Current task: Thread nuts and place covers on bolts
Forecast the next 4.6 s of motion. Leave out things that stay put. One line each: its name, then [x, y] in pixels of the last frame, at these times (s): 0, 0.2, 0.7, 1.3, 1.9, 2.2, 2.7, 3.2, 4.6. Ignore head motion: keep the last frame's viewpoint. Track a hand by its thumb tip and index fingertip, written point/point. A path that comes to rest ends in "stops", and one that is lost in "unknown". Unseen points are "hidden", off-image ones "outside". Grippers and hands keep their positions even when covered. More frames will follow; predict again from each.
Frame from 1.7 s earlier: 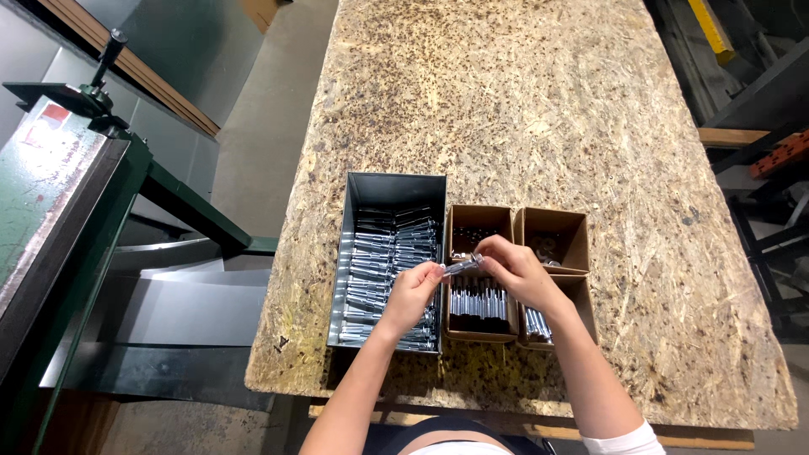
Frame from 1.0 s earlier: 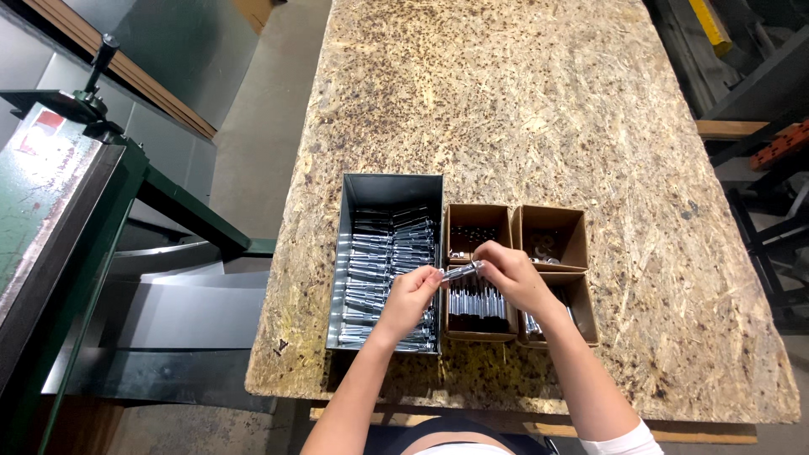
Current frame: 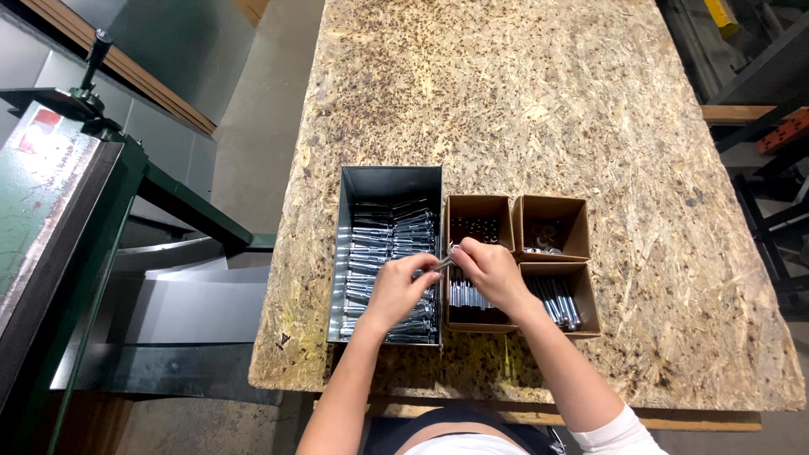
steel anchor bolt with sleeve: [441, 263] [414, 254] hidden hidden hidden hidden hidden hidden hidden
steel anchor bolt: hidden hidden hidden hidden hidden hidden [568, 266] [547, 260] [539, 251]
left hand: [438, 276]/[441, 265] [409, 266]/[413, 258] [414, 254]/[415, 248] [414, 254]/[414, 251] [460, 292]/[462, 289] [488, 283]/[475, 283] [492, 283]/[480, 281] [479, 250]/[475, 237] [492, 290]/[487, 275]
right hand: [455, 250]/[465, 264] [489, 248]/[486, 259] [526, 252]/[520, 265] [559, 247]/[552, 253] [529, 299]/[539, 302] [524, 296]/[535, 309] [570, 274]/[567, 273] [542, 275]/[539, 258] [537, 267]/[533, 251]

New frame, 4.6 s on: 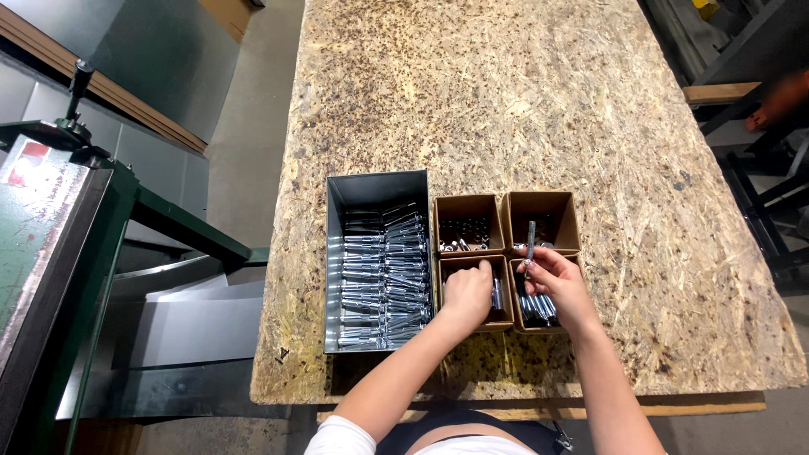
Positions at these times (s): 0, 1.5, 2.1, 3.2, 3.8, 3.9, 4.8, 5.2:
steel anchor bolt: [530, 249] [535, 243] [485, 244] [479, 222] [486, 223] [486, 223] [476, 220] [478, 222]
shiny metal sleeve: hidden hidden [441, 193] [475, 213] [432, 188] [434, 206] [472, 211] [480, 214]
left hand: [487, 290]/[481, 276] [479, 208]/[468, 213] [450, 193]/[443, 182] [488, 234]/[486, 218] [418, 194]/[419, 189] [419, 195]/[422, 194] [480, 224]/[490, 220] [474, 229]/[487, 228]
right hand: [529, 265]/[524, 249] [533, 263]/[530, 246] [486, 276]/[484, 247] [483, 253]/[493, 233] [509, 243]/[509, 229] [508, 243]/[508, 228] [481, 249]/[498, 233] [465, 257]/[495, 254]

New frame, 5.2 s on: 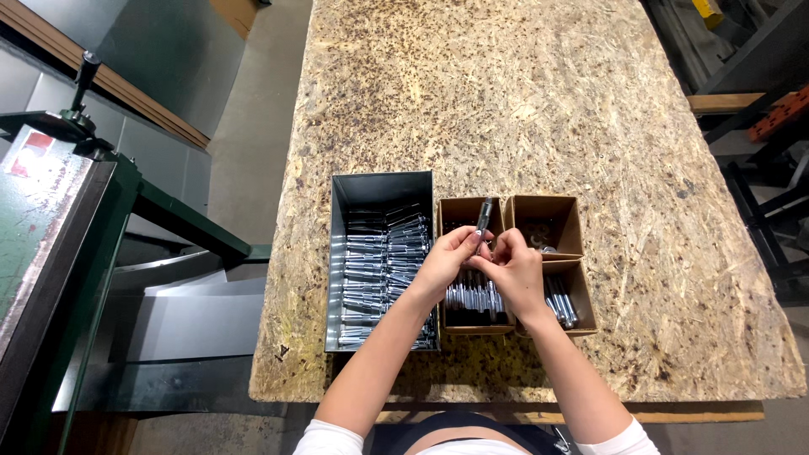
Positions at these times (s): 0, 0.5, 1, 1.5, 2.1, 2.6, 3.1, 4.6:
steel anchor bolt: [483, 225] [466, 231] [430, 259] [419, 260] [420, 263] [424, 263] [467, 257] [416, 250]
shiny metal sleeve: [485, 217] [466, 224] [432, 256] [420, 257] [421, 259] [425, 260] [471, 255] [417, 248]
flat steel washer: hidden hidden hidden hidden hidden [527, 229] [493, 231] [425, 234]
left hand: [479, 232]/[491, 231] [466, 241]/[478, 237] [423, 274]/[428, 263] [411, 275]/[419, 263] [412, 280]/[417, 266] [419, 278]/[423, 263] [456, 273]/[460, 253] [407, 264]/[409, 248]
right hand: [470, 259]/[499, 257] [478, 241]/[486, 241] [528, 262]/[527, 248] [535, 253]/[533, 243] [534, 261]/[532, 247] [524, 229]/[526, 231] [498, 227]/[490, 221] [467, 256]/[467, 253]

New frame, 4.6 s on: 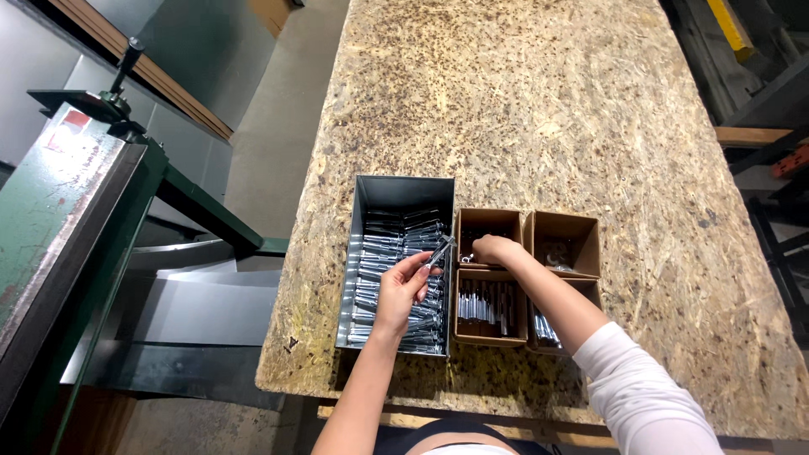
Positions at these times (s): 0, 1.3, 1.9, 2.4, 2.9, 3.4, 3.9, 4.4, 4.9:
steel anchor bolt: [439, 255] [462, 259] [475, 262] [483, 263] [490, 262] [480, 257] [480, 266] [469, 259] [444, 275]
shiny metal sleeve: [440, 253] [464, 257] [477, 261] [485, 262] [493, 261] [483, 256] [483, 265] [472, 258] [446, 274]
flat steel washer: [449, 240] [474, 249] [490, 254] [500, 258] [508, 256] [499, 249] hidden hidden hidden
small steel hex nut: hidden [485, 240] [495, 251] [505, 255] [511, 252] [504, 247] [501, 257] [487, 250] hidden
left hand: [428, 268]/[432, 253] [448, 272]/[452, 257] [458, 274]/[465, 259] [463, 274]/[471, 260] [472, 274]/[482, 259] [462, 268]/[470, 254] [463, 274]/[472, 262] [450, 270]/[459, 257] [438, 283]/[444, 278]
right hand: [483, 267]/[483, 264] [488, 242]/[482, 230] [494, 258]/[493, 243] [502, 258]/[501, 249] [512, 240]/[522, 269] [517, 236]/[506, 244] [499, 251]/[509, 265] [487, 239]/[501, 268] [449, 251]/[460, 272]

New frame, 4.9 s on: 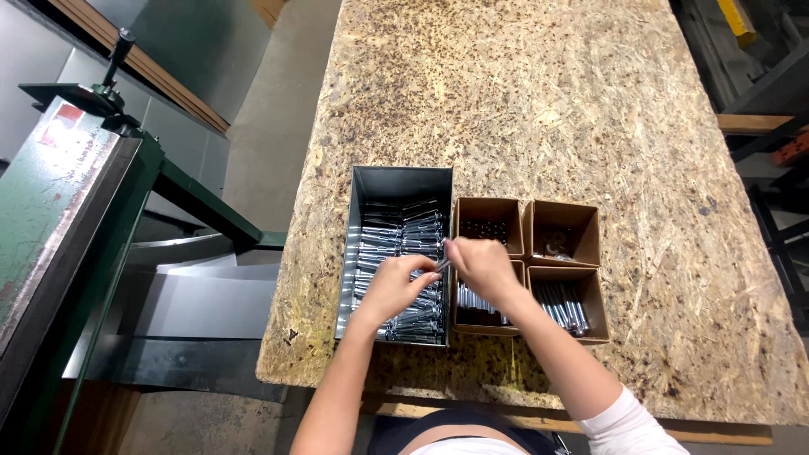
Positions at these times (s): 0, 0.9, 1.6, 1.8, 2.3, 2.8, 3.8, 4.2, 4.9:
steel anchor bolt: [441, 265] [426, 299] hidden hidden hidden hidden hidden hidden hidden
steel anchor bolt: hidden hidden hidden hidden [527, 264] [458, 257] [469, 262] [472, 261] [459, 264]
shiny metal sleeve: hidden hidden hidden hidden hidden hidden [506, 257] [481, 260] [464, 263]
left hand: [435, 273]/[440, 269] [416, 305]/[426, 304] [430, 278]/[436, 278] [448, 283]/[454, 281] [520, 295]/[517, 279] [441, 262]/[450, 258] [439, 261]/[450, 266] [460, 266]/[468, 259] [443, 268]/[450, 272]
right hand: [446, 242]/[457, 262] [561, 269]/[558, 269] [563, 299]/[567, 301] [547, 307]/[564, 305] [524, 274]/[525, 266] [500, 291]/[506, 290] [526, 252]/[522, 245] [497, 258]/[490, 247] [549, 258]/[549, 250]

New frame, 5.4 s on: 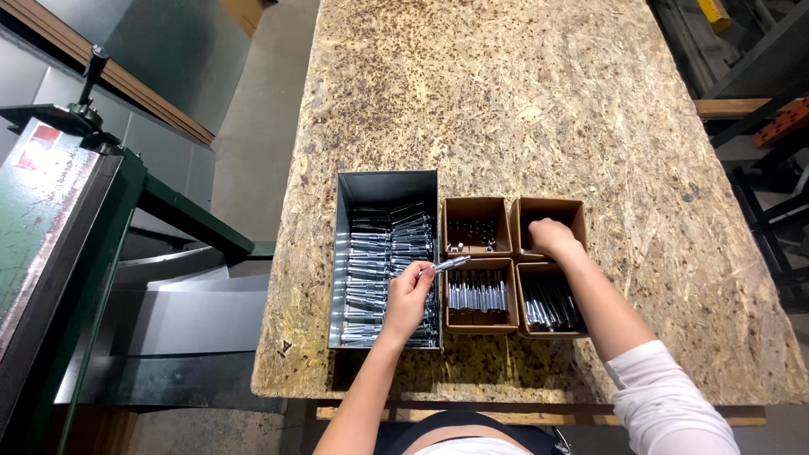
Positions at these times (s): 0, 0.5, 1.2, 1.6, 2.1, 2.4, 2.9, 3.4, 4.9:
steel anchor bolt: [449, 264] [448, 264] [448, 249] [435, 245] [429, 245] stops
shiny metal sleeve: [453, 263] [453, 262] [452, 247] [439, 242] [432, 243] [425, 247] stops
flat steel washer: hidden hidden [471, 237] [451, 235] [444, 235] [439, 239] stops
left hand: [432, 270]/[440, 274] [432, 268]/[440, 271] [438, 257]/[443, 258] [427, 252]/[432, 255] [409, 252]/[423, 257] stops
right hand: [540, 245]/[537, 240] [525, 225]/[538, 228] [474, 228]/[470, 229] [468, 249]/[451, 226] [478, 242]/[472, 238] [474, 242]/[471, 239] [473, 243]/[473, 241] [458, 246]/[463, 236] [457, 222]/[451, 214]

